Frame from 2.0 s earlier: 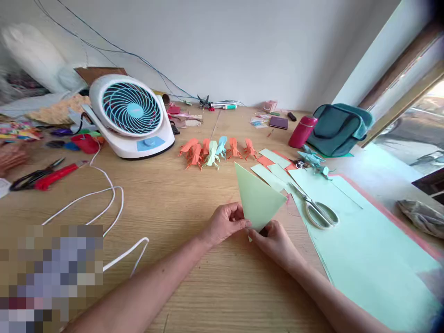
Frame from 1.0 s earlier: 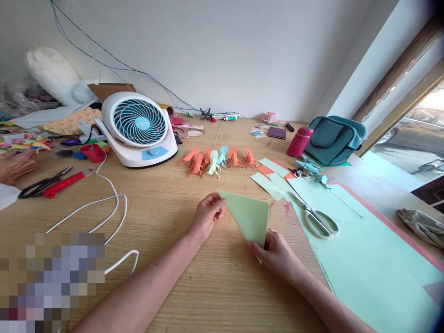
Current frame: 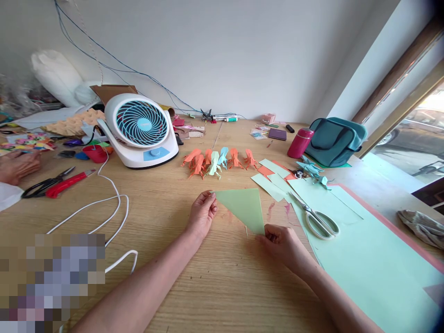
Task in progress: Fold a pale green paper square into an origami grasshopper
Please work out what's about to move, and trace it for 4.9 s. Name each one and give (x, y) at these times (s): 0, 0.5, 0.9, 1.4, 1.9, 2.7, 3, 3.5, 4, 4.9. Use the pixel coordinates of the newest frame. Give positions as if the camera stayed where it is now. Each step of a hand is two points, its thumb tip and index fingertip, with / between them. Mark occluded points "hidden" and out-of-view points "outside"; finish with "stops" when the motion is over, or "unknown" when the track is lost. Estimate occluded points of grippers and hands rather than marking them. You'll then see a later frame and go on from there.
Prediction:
pale green folded paper triangle: (245, 205) (245, 205) (247, 207) (252, 212) (248, 207) (242, 216) (243, 218) (245, 218) (245, 237) (242, 253)
left hand: (219, 194)/(212, 194) (216, 194)/(211, 193) (217, 194)/(211, 193) (221, 196)/(215, 195) (222, 195)/(219, 195) (228, 199)/(225, 190) (228, 199)/(225, 191) (230, 206)/(228, 192) (240, 234)/(257, 221) (230, 264)/(248, 243)
right hand: (259, 237)/(276, 244) (262, 237)/(277, 245) (267, 238)/(279, 245) (263, 229)/(277, 240) (274, 222)/(267, 225) (264, 230)/(259, 213) (269, 225)/(260, 214) (273, 225)/(262, 215) (273, 236)/(252, 223) (266, 254)/(254, 251)

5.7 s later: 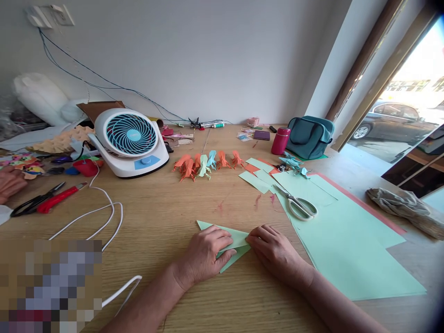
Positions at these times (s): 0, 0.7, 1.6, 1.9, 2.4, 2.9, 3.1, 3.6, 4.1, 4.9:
pale green folded paper triangle: (234, 242) (230, 250) (235, 250) (232, 249) (232, 248) (231, 251) (229, 253) (231, 242) (228, 243) (230, 247)
left hand: (235, 251)/(236, 248) (242, 240)/(235, 240) (239, 235)/(232, 238) (238, 231)/(233, 234) (241, 233)/(237, 230) (242, 240)/(235, 233) (239, 244)/(234, 236) (236, 237)/(236, 229) (238, 238)/(235, 234) (237, 241)/(233, 237)
right hand: (255, 243)/(249, 249) (253, 240)/(247, 244) (254, 238)/(251, 241) (254, 234)/(250, 238) (256, 234)/(252, 236) (256, 236)/(251, 238) (255, 237)/(250, 237) (251, 239)/(251, 232) (255, 236)/(255, 237) (256, 236)/(254, 239)

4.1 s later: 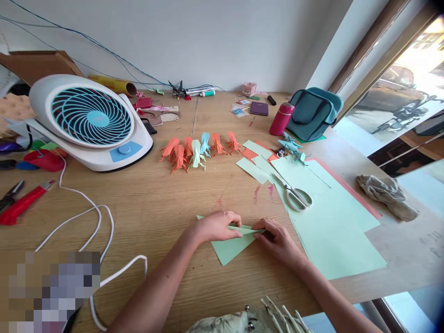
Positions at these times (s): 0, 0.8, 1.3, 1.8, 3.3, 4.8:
pale green folded paper triangle: (231, 242) (233, 246) (233, 242) (228, 220) (225, 217) (215, 203)
left hand: (241, 237)/(237, 232) (239, 240)/(235, 235) (238, 235)/(234, 237) (238, 214)/(233, 209) (242, 214)/(240, 214) (249, 209)/(254, 206)
right hand: (257, 234)/(256, 235) (257, 234)/(255, 237) (256, 230)/(256, 233) (248, 204)/(248, 206) (257, 211)/(255, 212) (252, 208)/(247, 209)

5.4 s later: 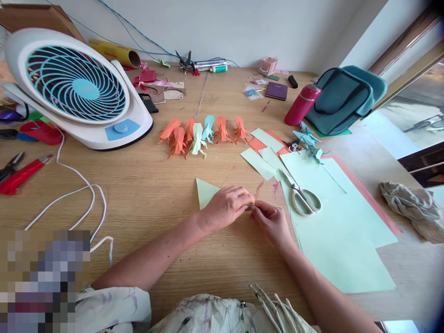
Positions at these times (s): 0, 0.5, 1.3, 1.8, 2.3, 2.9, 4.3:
pale green folded paper triangle: (210, 194) (210, 195) (208, 194) (207, 195) (206, 194) (205, 194) (229, 205)
left hand: (247, 205)/(252, 205) (248, 206)/(252, 205) (250, 205)/(252, 206) (249, 205)/(251, 206) (247, 205)/(250, 206) (248, 205)/(252, 206) (234, 193)/(228, 197)
right hand: (250, 206)/(245, 206) (251, 206)/(244, 205) (252, 205)/(247, 206) (252, 206)/(247, 206) (252, 205)/(249, 207) (251, 207)/(249, 206) (263, 199)/(260, 205)

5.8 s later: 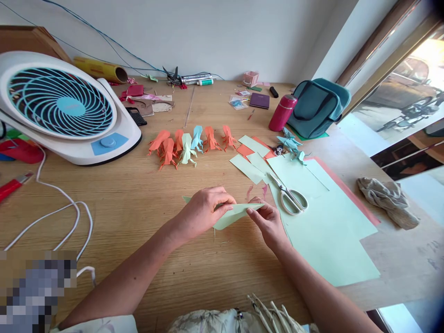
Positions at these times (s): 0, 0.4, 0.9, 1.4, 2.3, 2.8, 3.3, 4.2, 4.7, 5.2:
pale green folded paper triangle: (231, 214) (231, 215) (232, 213) (232, 213) (229, 217) (231, 216) (229, 215) (227, 212) (225, 212) (216, 215)
left hand: (232, 205)/(235, 210) (232, 205)/(236, 210) (230, 204)/(235, 208) (230, 206)/(235, 208) (231, 212)/(229, 216) (231, 211)/(229, 215) (229, 209)/(228, 213) (219, 205)/(222, 204) (216, 204)/(209, 208) (212, 199)/(207, 203)
right hand: (248, 208)/(247, 215) (250, 207)/(251, 218) (253, 204)/(248, 207) (252, 205)/(250, 212) (246, 210)/(244, 214) (250, 208)/(245, 217) (258, 204)/(242, 206) (255, 203)/(254, 209) (256, 202)/(255, 209) (246, 211)/(247, 217)

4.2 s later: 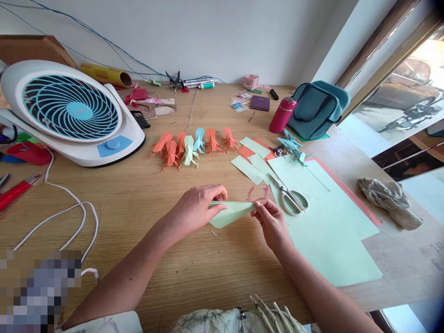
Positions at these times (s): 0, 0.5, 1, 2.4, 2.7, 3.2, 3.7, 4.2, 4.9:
pale green folded paper triangle: (229, 212) (227, 211) (218, 215) (219, 218) (219, 218) (219, 217) (222, 219) (216, 212) (215, 212)
left hand: (221, 205)/(224, 204) (217, 204)/(211, 208) (213, 199)/(209, 203) (211, 200)/(211, 204) (211, 199)/(211, 204) (210, 200)/(213, 202) (221, 206)/(226, 208) (233, 231)/(240, 215) (233, 231)/(240, 215)
right hand: (256, 203)/(255, 209) (257, 202)/(256, 209) (247, 212)/(248, 217) (253, 226)/(241, 218) (252, 227)/(239, 215) (253, 227)/(240, 211) (251, 227)/(239, 217) (252, 225)/(242, 228) (251, 228)/(241, 220)

